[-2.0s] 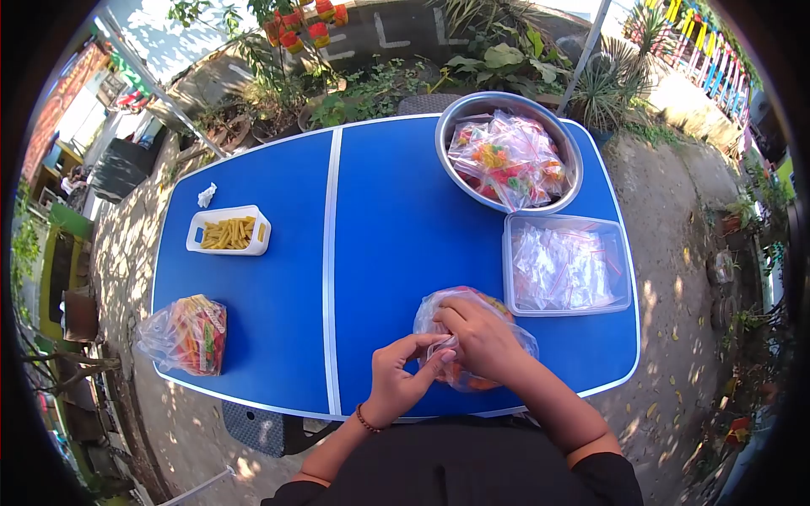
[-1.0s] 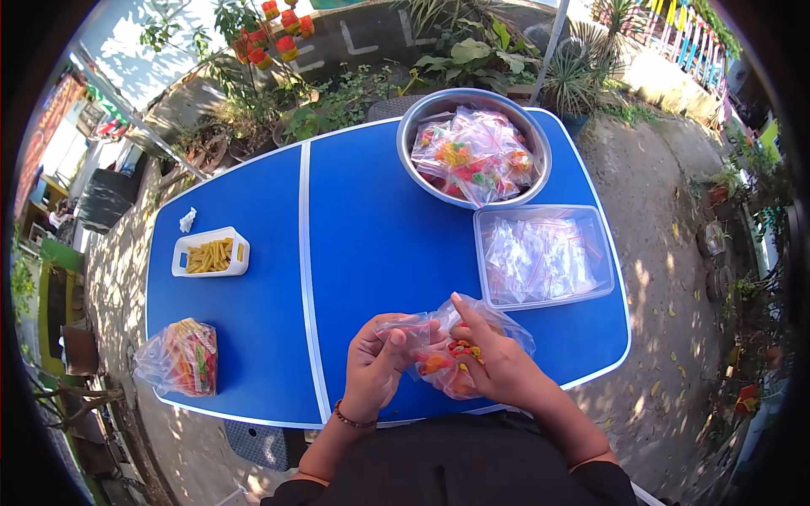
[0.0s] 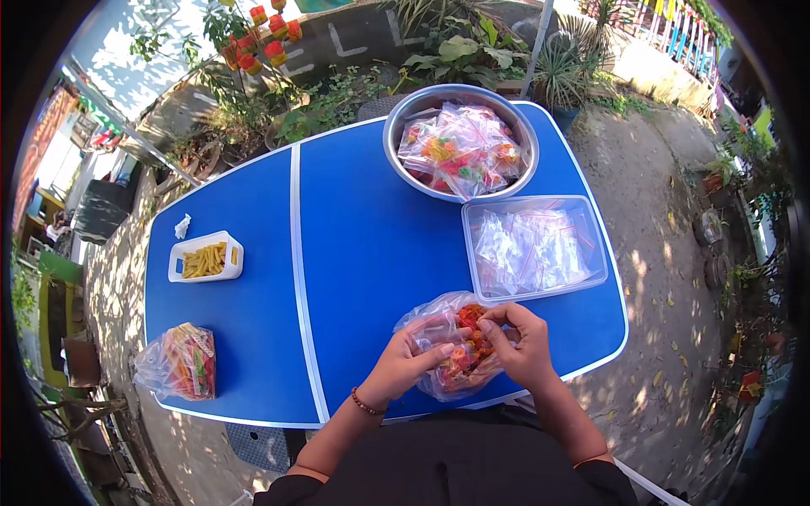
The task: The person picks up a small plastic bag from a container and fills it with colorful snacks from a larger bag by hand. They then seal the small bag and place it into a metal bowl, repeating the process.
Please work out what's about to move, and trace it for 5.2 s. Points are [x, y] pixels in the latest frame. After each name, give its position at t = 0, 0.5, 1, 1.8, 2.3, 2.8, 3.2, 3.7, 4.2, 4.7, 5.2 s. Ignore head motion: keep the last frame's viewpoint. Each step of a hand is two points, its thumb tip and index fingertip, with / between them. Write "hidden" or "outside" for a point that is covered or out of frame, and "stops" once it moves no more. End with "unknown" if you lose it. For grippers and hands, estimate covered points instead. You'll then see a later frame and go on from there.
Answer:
small clear zip bag: [440, 336] [448, 322] [458, 335] [452, 335] [436, 342] [436, 343] [434, 344] [456, 357] [464, 364] [467, 359] [466, 367]
left hand: [448, 342]/[457, 320] [455, 352]/[452, 312] [449, 345]/[453, 315] [439, 339]/[446, 317] [432, 327]/[439, 319] [427, 326]/[440, 319] [424, 325]/[436, 319] [457, 360]/[458, 342] [465, 367]/[468, 340] [454, 355]/[461, 342] [455, 352]/[457, 349]
right hand: [477, 329]/[481, 322] [468, 357]/[473, 353] [477, 351]/[473, 352] [491, 352]/[482, 331] [480, 360]/[478, 347] [474, 357]/[476, 347] [476, 353]/[475, 346] [492, 349]/[485, 336] [488, 364]/[479, 354] [488, 359]/[494, 346] [486, 361]/[490, 355]

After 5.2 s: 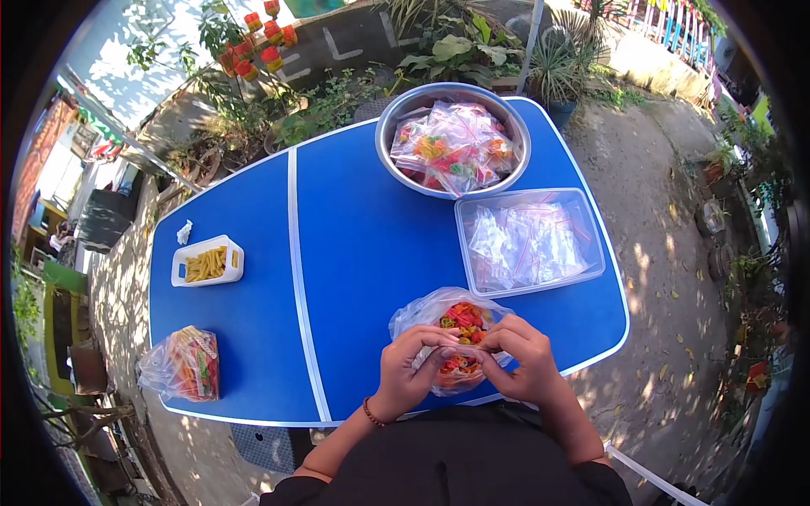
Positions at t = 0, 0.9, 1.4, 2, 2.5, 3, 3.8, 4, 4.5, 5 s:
small clear zip bag: [459, 362] [461, 361] [450, 302] [452, 104] [452, 100] hidden hidden hidden hidden hidden
small clear zip bag: hidden hidden hidden hidden hidden hidden hidden [522, 243] [480, 296] [435, 341]
left hand: [449, 347]/[451, 344] [457, 361]/[455, 352] [437, 316]/[432, 298] [398, 269]/[401, 250] [419, 286]/[417, 263] [453, 342]/[451, 315] [507, 320]/[510, 296] [497, 318]/[499, 296] [486, 326]/[479, 276] [432, 345]/[437, 326]
right hand: [481, 356]/[484, 349] [472, 358]/[472, 349] [471, 318]/[467, 306] [467, 125]/[464, 108] [474, 222]/[469, 204] [480, 334]/[475, 317] [528, 262]/[538, 239] [521, 257]/[529, 236] [497, 321]/[491, 305] [451, 337]/[447, 321]

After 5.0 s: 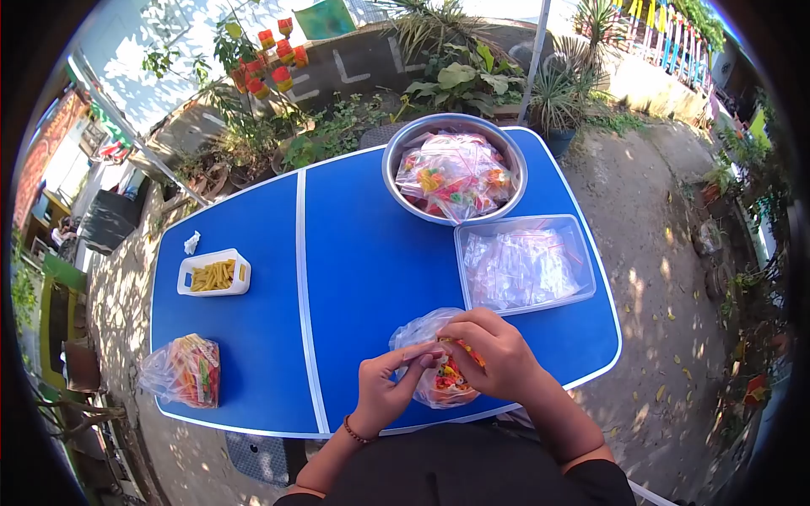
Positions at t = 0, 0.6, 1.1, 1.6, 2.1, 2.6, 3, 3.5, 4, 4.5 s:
small clear zip bag: [433, 355] [422, 357] [430, 369] [423, 364] [427, 373] [437, 373] [429, 354] [435, 366] [431, 357] [434, 363]
left hand: [430, 360]/[435, 342] [430, 358]/[425, 350] [446, 374]/[443, 349] [438, 364]/[438, 349] [449, 376]/[442, 357] [446, 375]/[453, 359] [423, 344]/[437, 338] [446, 370]/[442, 360] [440, 357]/[443, 346] [439, 360]/[437, 351]
right hand: [448, 351]/[444, 337] [456, 357]/[450, 351] [456, 368]/[448, 359] [454, 376]/[453, 366] [459, 367]/[457, 360] [456, 376]/[451, 362] [461, 379]/[456, 369] [467, 358]/[466, 347] [466, 360]/[460, 352] [465, 362]/[467, 351]

